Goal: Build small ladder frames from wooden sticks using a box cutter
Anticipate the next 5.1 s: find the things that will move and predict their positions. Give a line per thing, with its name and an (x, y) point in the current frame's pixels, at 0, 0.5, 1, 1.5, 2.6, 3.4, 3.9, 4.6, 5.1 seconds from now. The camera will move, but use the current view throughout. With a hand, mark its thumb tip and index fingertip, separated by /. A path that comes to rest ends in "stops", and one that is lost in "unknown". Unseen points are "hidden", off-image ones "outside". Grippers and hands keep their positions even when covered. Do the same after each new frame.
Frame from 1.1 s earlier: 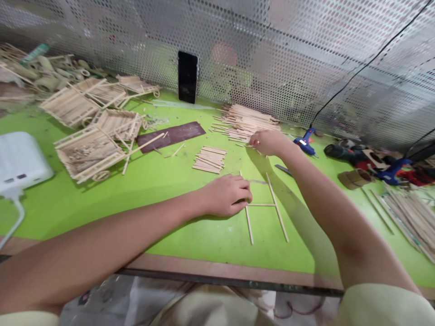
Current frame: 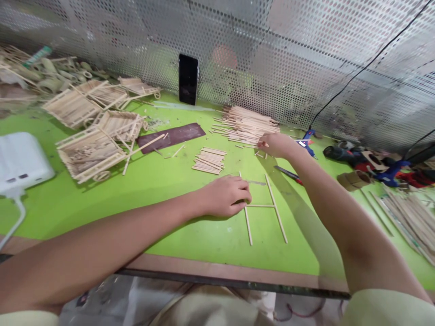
long thin wooden stick: hidden (293, 128) (286, 172) (283, 182) (279, 177) (281, 133) (276, 83) (205, 105) (203, 109)
long thin wooden stick: hidden hidden hidden hidden hidden (277, 130) (271, 80) (203, 103) (201, 107)
left hand: (245, 203)/(247, 206) (247, 206)/(247, 206) (249, 178)/(248, 174) (252, 189)/(250, 188) (251, 185)/(244, 185) (247, 165)/(244, 176) (216, 137)/(224, 141) (199, 146)/(194, 140) (198, 146)/(194, 139)
right hand: (261, 147)/(260, 148) (268, 127)/(264, 125) (264, 172)/(260, 174) (261, 187)/(256, 189) (252, 184)/(251, 184) (263, 173)/(264, 165) (237, 100)/(240, 126) (196, 122)/(202, 131) (195, 128)/(200, 135)

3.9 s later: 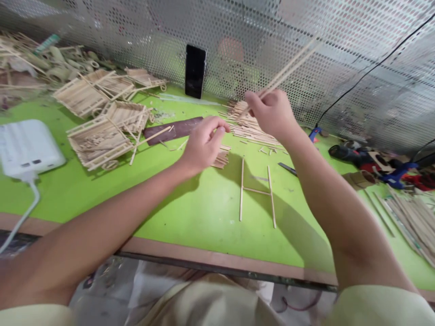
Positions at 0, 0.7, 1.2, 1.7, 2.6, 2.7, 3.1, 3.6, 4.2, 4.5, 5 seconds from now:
long thin wooden stick: (284, 77) (211, 99) (208, 103) (212, 101) (255, 128) (258, 130) (319, 139) (349, 184) (323, 195) (322, 194) (281, 221)
long thin wooden stick: (280, 73) (209, 98) (207, 101) (210, 98) (251, 128) (253, 130) (314, 137) (347, 175) (324, 192) (324, 192) (279, 221)
left hand: (221, 131)/(228, 135) (204, 140)/(198, 134) (202, 140)/(198, 133) (201, 140)/(197, 133) (241, 169)/(231, 158) (240, 169)/(230, 160) (195, 128)/(202, 127) (209, 135)/(213, 132) (224, 150)/(226, 149) (233, 161)/(235, 162) (241, 181)/(245, 185)
right hand: (244, 93)/(245, 121) (201, 117)/(206, 126) (200, 122)/(204, 130) (201, 120)/(204, 128) (227, 151)/(242, 161) (229, 154)/(244, 163) (276, 148)/(287, 164) (291, 175)/(299, 188) (280, 180)/(282, 192) (284, 176)/(282, 185) (263, 194)/(264, 199)

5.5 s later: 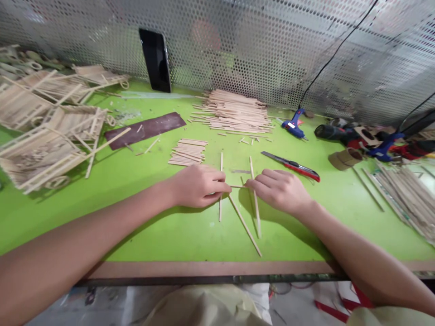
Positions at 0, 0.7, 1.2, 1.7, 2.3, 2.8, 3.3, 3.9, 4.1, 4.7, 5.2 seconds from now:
red and black box cutter: (292, 166) (292, 166) (292, 166) (292, 166) (292, 166) (292, 166) (292, 166) (292, 166) (288, 163) (275, 181) (244, 216)
long thin wooden stick: (243, 223) (245, 225) (243, 224) (246, 219) (235, 237) (231, 236) stops
long thin wooden stick: (256, 208) (243, 176) (222, 177) (212, 174) (218, 173) stops
left hand: (221, 191)/(227, 192) (224, 196)/(230, 195) (221, 208)/(229, 186) (222, 190)/(227, 180) (226, 198)/(226, 189) (228, 202)/(228, 191) (229, 202)/(234, 195) (228, 202)/(231, 203) stops
right hand: (252, 184)/(249, 190) (251, 169)/(246, 157) (239, 220)/(254, 224) (239, 214)/(244, 220) (235, 220)/(231, 221) (233, 219)/(227, 211) (235, 215)/(227, 211) (272, 167)/(269, 165) (283, 160)/(289, 160) (278, 185)/(276, 183) (260, 224)/(251, 226)

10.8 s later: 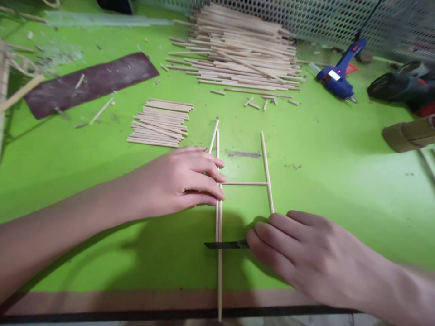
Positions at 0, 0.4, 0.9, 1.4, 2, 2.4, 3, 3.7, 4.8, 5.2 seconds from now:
H-shaped wooden stick frame: (243, 183) (243, 183) (245, 185) (233, 153) stops
red and black box cutter: (247, 244) (247, 244) (247, 241) (245, 242) (244, 242) (235, 245) (226, 245) (225, 243) (232, 242) (209, 244)
long thin wooden stick: (220, 252) (220, 252) (220, 252) (220, 258) (219, 254) (210, 254) (206, 254) (208, 249) (202, 257) (195, 251)
left hand: (216, 195)/(221, 200) (216, 196)/(220, 201) (213, 193)/(230, 191) (220, 213)/(209, 210) (214, 233)/(203, 248) (197, 233)/(186, 256) (220, 277)/(228, 208) (215, 260)/(231, 214) (197, 252)/(193, 252) (177, 241)/(167, 261)
right hand: (266, 248)/(252, 245) (264, 246)/(253, 244) (262, 248)/(256, 247) (263, 245)/(259, 250) (259, 249)/(255, 249) (243, 255)/(238, 247) (235, 252)/(235, 248) (237, 249)/(235, 249) (244, 248)/(242, 252) (221, 245)/(224, 248)

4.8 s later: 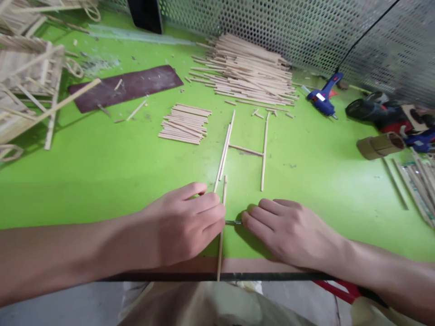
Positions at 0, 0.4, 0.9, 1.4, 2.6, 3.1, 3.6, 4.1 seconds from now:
red and black box cutter: (241, 223) (224, 222) (277, 173) (264, 164) (324, 164) stops
long thin wooden stick: (222, 227) (214, 226) (249, 175) (233, 141) (235, 179) (239, 181) (236, 177) (238, 183)
left hand: (219, 222)/(211, 227) (204, 214)/(194, 230) (210, 167)/(220, 179) (232, 150)/(217, 176) (227, 181)/(222, 182) (231, 180)/(225, 190) (231, 175)/(219, 179) (232, 185)/(222, 186)
right hand: (253, 224)/(250, 230) (234, 222)/(235, 227) (275, 176)/(269, 175) (262, 166)/(255, 163) (248, 182)/(239, 181) (250, 182)/(239, 183) (249, 177)/(239, 178) (251, 183)/(239, 183)

